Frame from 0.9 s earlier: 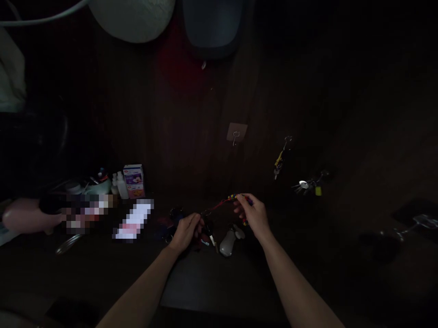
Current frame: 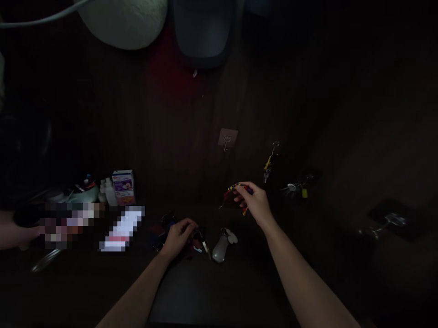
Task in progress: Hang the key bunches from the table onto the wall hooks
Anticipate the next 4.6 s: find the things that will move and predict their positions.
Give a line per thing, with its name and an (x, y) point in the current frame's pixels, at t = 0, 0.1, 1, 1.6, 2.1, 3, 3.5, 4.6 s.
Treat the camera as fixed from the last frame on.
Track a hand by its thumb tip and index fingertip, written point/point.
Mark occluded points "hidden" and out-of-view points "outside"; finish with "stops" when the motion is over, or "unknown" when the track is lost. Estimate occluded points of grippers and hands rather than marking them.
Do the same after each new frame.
beaded red cord keychain: (235, 190) (240, 185) (286, 158) (271, 172) (269, 168) stops
left hand: (196, 223)/(197, 229) (196, 224)/(197, 230) (199, 225)/(199, 232) (199, 224)/(198, 233) (199, 225)/(198, 232) (184, 216)/(187, 215) (176, 220)/(184, 217) (185, 229)/(186, 230)
right hand: (236, 186)/(236, 185) (240, 182)/(240, 181) (289, 150)/(293, 150) (271, 174)/(272, 176) (263, 193)/(265, 193) (225, 227)/(219, 226) (213, 238)/(208, 236) (214, 232)/(211, 227)

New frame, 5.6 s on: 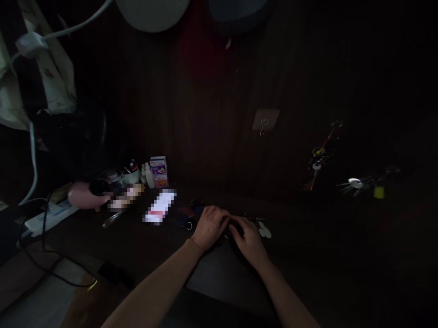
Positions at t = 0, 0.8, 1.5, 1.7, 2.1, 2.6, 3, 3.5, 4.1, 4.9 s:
small red loop keychain: hidden (251, 217) (289, 213) (307, 206) (344, 178) (342, 144) (334, 140) (327, 145) stops
right hand: (232, 224)/(227, 218) (256, 216)/(254, 216) (294, 209)/(293, 206) (313, 203)/(312, 200) (350, 171)/(351, 171) (348, 137)/(344, 134) (335, 138)/(336, 136) (322, 152)/(329, 151) (298, 190)/(300, 189) (267, 219)/(259, 217)

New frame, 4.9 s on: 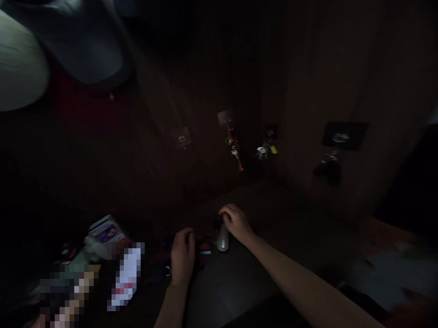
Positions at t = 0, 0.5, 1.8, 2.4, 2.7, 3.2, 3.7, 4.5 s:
silver keys on red strap: (205, 252) (205, 252) (205, 252) (191, 252) (193, 254) (202, 242) (211, 227) (198, 234)
left hand: (187, 236)/(189, 231) (180, 236)/(183, 232) (190, 260)/(198, 256) (177, 249)/(181, 246) (175, 249)/(180, 241) (172, 249)/(176, 241) (177, 249)/(182, 241) (192, 240)/(202, 238)
right hand: (223, 214)/(216, 217) (221, 216)/(215, 221) (214, 231)/(209, 236) (187, 247)/(182, 243) (181, 248)/(180, 249) (189, 224)/(194, 226) (201, 206)/(204, 208) (195, 208)/(195, 204)

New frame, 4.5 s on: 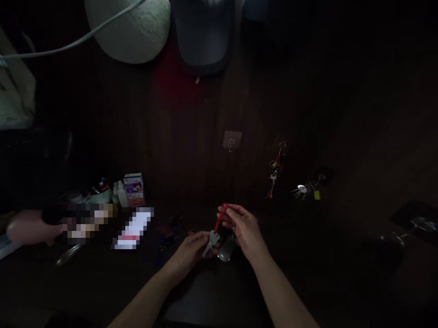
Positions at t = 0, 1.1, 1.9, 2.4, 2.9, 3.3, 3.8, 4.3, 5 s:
silver keys on red strap: (216, 232) (222, 238) (285, 178) (283, 167) (278, 167) stops
left hand: (210, 235)/(217, 238) (213, 247)/(212, 238) (186, 256)/(190, 252) unknown
right hand: (227, 209)/(225, 205) (235, 214)/(233, 213) (293, 172)/(286, 160) (291, 161)/(281, 149) (286, 167)/(292, 155) (276, 191)/(277, 181) (246, 219)/(241, 215) (218, 243)/(210, 242) (212, 250)/(207, 251)

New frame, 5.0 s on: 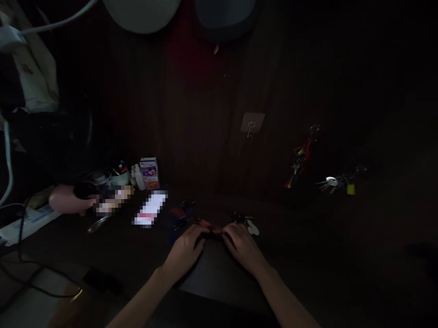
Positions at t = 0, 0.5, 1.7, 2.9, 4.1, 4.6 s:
keys with brown leather strap: (213, 229) (222, 227) (217, 224) (215, 228) (324, 158) (319, 139)
left hand: (202, 241)/(212, 234) (215, 234)/(226, 222) (212, 222)/(214, 221) (207, 224)/(213, 223) (210, 220)/(210, 218) (212, 219)/(212, 218)
right hand: (224, 236)/(219, 236) (227, 234)/(221, 232) (230, 232)/(226, 222) (221, 237)/(217, 236) (324, 161)/(314, 161) (321, 139)/(313, 141)

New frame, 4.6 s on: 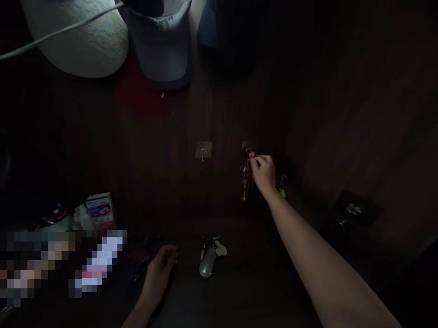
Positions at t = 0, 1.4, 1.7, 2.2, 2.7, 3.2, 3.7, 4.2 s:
keys with brown leather strap: (252, 159) (247, 165) (246, 165) (245, 170) stops
left hand: (176, 252)/(177, 251) (176, 253)/(177, 253) (175, 254)/(177, 254) (175, 255)/(177, 254) (175, 256)/(177, 255) (177, 262)/(182, 260) (175, 269)/(183, 262) (179, 268)/(183, 257)
right hand: (252, 159)/(248, 161) (245, 173)/(245, 160) (243, 177)/(244, 163) (245, 196)/(245, 181) (230, 230)/(225, 214) (212, 255)/(203, 243) (206, 258)/(201, 252) (206, 259)/(201, 252)

